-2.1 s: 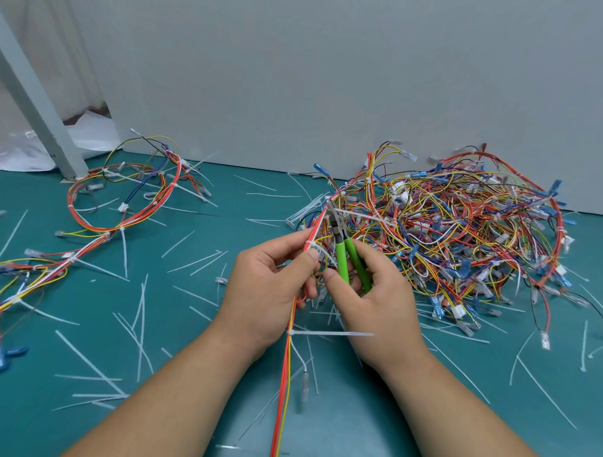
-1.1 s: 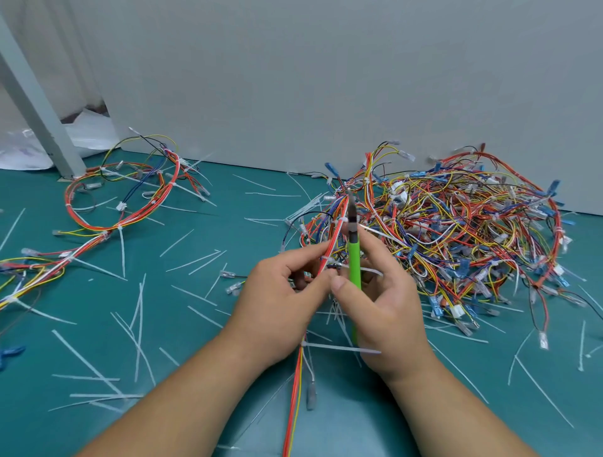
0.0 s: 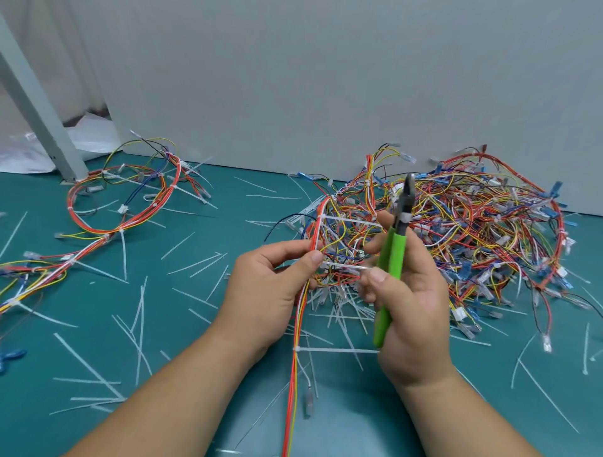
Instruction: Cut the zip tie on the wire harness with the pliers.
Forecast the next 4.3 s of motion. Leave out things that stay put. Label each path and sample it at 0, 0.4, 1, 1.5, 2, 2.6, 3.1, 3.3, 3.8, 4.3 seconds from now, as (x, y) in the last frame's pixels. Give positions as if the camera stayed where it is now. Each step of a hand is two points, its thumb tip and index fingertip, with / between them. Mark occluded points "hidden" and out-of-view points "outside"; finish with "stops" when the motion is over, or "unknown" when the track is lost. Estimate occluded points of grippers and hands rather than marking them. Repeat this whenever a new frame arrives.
green-handled cutting pliers: (397, 239) (404, 247) (333, 258) (343, 250) stops
red and yellow wire harness: (304, 290) (300, 290) (288, 284) (304, 295) (300, 291) stops
left hand: (321, 255)/(323, 244) (316, 251)/(318, 242) (303, 241)/(312, 233) (323, 255)/(332, 246) (314, 251)/(329, 243) (311, 248)/(325, 242) (315, 250)/(327, 242) (315, 251)/(325, 243) (315, 249)/(326, 238) (315, 247)/(325, 236)
right hand: (373, 274)/(376, 219) (373, 269)/(385, 222) (317, 291)/(323, 264) (324, 279)/(339, 238) (330, 277)/(359, 226) (330, 265)/(338, 244) (333, 261)/(334, 259) (331, 264)/(335, 257) stops

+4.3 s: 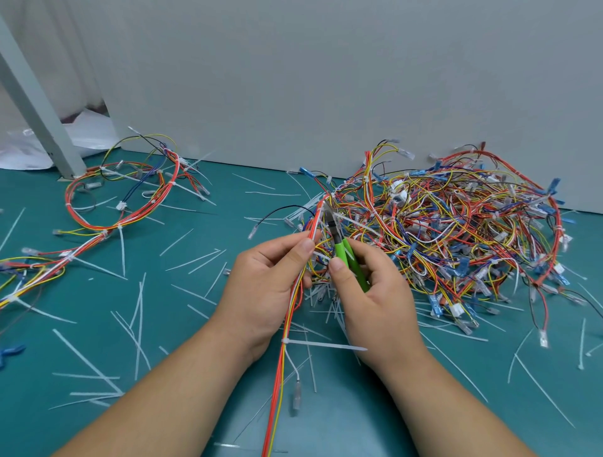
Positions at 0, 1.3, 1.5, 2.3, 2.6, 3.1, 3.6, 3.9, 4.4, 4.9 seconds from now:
green-handled cutting pliers: (341, 245) (338, 247) (336, 247) (338, 245) (341, 244) (339, 245) (338, 244) (338, 244) (357, 238) (372, 235)
right hand: (331, 261)/(335, 250) (327, 266)/(334, 238) (326, 267)/(332, 239) (326, 265)/(333, 241) (326, 264)/(342, 231) (324, 265)/(333, 239) (326, 263)/(328, 238) (325, 261)/(333, 246) (341, 252)/(344, 240) (365, 247)/(348, 235)

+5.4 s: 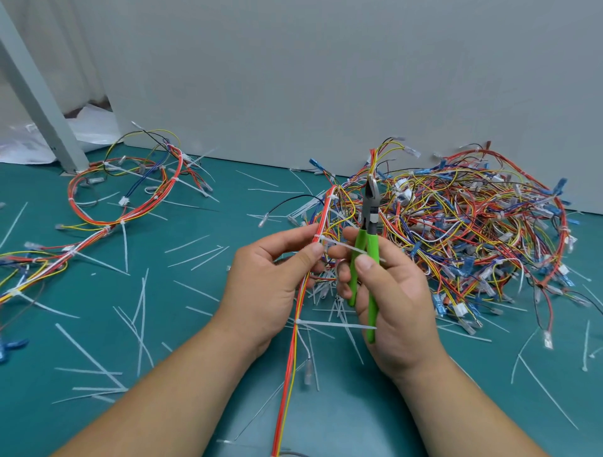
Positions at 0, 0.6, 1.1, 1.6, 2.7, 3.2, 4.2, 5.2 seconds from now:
green-handled cutting pliers: (368, 239) (375, 240) (366, 243) (331, 257) (341, 249) (344, 246) (346, 248) (351, 250)
red and yellow wire harness: (304, 278) (316, 273) (284, 264) (276, 261) (298, 278) (296, 278) (308, 280) (304, 280)
left hand: (323, 248)/(324, 229) (325, 258)/(337, 239) (294, 228)/(308, 222) (283, 221)/(299, 217) (315, 237)/(332, 231) (313, 237)/(329, 228) (321, 246)/(334, 231) (321, 246)/(336, 231)
right hand: (359, 260)/(344, 235) (362, 263)/(356, 227) (345, 263)/(360, 225) (314, 282)/(327, 242) (322, 268)/(339, 230) (335, 263)/(339, 228) (329, 271)/(334, 254) (334, 269)/(339, 259)

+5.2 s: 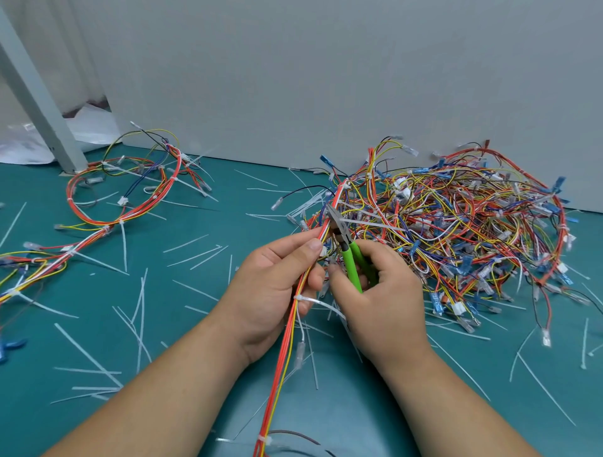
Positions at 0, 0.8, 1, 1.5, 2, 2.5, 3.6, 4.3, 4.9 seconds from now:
green-handled cutting pliers: (350, 249) (339, 238) (338, 238) (339, 241) (340, 240) (342, 243) (360, 241) (361, 236) (352, 240)
red and yellow wire harness: (302, 279) (296, 271) (295, 270) (299, 272) (298, 272) (300, 274) (350, 264) (347, 262) (335, 270)
left hand: (320, 245)/(335, 230) (312, 237)/(328, 218) (310, 235)/(327, 221) (313, 238)/(328, 222) (313, 237)/(328, 225) (316, 241)/(331, 226) (297, 223)/(317, 234) (358, 238)/(365, 232) (350, 244)/(358, 223)
right hand: (333, 268)/(338, 258) (327, 263)/(338, 226) (326, 262)/(333, 248) (319, 272)/(335, 241) (329, 264)/(332, 254) (328, 266)/(337, 245) (340, 257)/(330, 260) (347, 245)/(339, 262) (344, 250)/(325, 250)

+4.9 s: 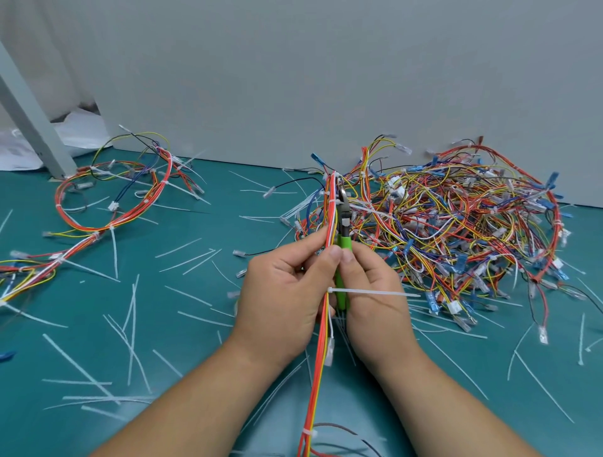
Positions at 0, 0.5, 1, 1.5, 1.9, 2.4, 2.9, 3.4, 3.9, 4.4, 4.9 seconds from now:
right hand: (337, 252)/(319, 252) (331, 248)/(321, 257) (335, 253)/(318, 253) (332, 250)/(318, 265) (331, 250)/(317, 262) (332, 250)/(319, 270) (333, 249)/(323, 263) (336, 251)/(325, 255) (332, 250)/(322, 254) (330, 249)/(321, 263) (330, 251)/(321, 263)

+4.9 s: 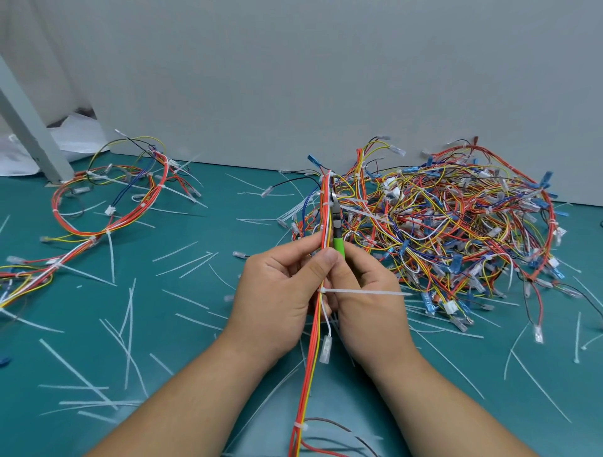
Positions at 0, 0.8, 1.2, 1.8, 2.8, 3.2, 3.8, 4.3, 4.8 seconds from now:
right hand: (325, 253)/(317, 265) (326, 251)/(315, 257) (324, 250)/(315, 264) (326, 252)/(316, 259) (327, 251)/(316, 257) (328, 252)/(320, 258) (330, 250)/(320, 274) (342, 247)/(327, 282) (337, 248)/(315, 262)

